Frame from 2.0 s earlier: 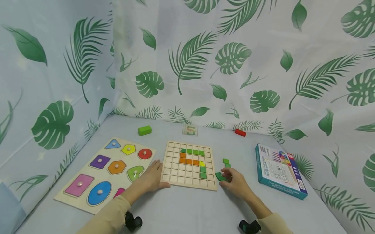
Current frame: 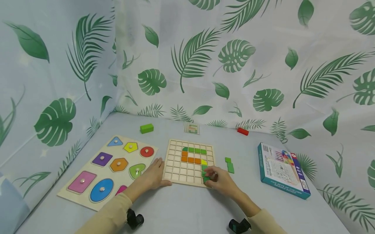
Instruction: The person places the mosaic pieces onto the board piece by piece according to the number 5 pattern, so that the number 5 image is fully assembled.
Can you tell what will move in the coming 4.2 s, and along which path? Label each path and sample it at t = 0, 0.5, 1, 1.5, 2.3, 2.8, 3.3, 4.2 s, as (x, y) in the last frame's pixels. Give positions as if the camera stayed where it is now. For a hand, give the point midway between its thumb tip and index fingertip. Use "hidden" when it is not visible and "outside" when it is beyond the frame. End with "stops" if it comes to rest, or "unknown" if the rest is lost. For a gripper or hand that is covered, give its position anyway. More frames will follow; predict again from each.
green square tile: (231, 170) (231, 170) hidden hidden (231, 170) (230, 171) (224, 170) (203, 178)
right hand: (211, 176) (210, 176) (221, 168) (233, 168) (237, 169) (237, 169) (231, 168) (210, 175)

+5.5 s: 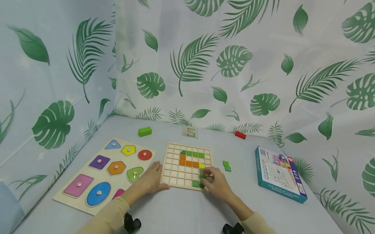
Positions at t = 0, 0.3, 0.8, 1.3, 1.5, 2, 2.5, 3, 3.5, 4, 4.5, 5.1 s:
green square tile: (227, 168) (227, 168) (227, 169) (226, 170) (226, 169) (224, 170) (211, 169) (201, 173) (191, 180) (189, 183) stops
right hand: (208, 175) (217, 169) (232, 167) (235, 167) (234, 168) (232, 167) (220, 167) (209, 170) (199, 176) (196, 178) (198, 176) (220, 170)

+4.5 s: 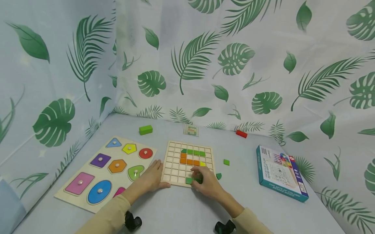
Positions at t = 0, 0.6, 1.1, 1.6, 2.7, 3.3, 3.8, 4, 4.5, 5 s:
dark green quarter-circle tile: (219, 175) (219, 176) (219, 176) (219, 178) (216, 174) (203, 172) (191, 174) (186, 176) (183, 179) (182, 178)
right hand: (198, 175) (221, 169) (225, 172) (226, 174) (223, 172) (210, 172) (197, 173) (193, 175) (189, 176) (188, 175)

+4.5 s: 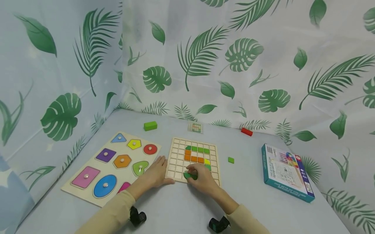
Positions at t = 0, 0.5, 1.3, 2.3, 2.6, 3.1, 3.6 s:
right hand: (193, 173) (193, 173) (201, 165) (233, 157) (238, 157) (238, 159) (232, 157)

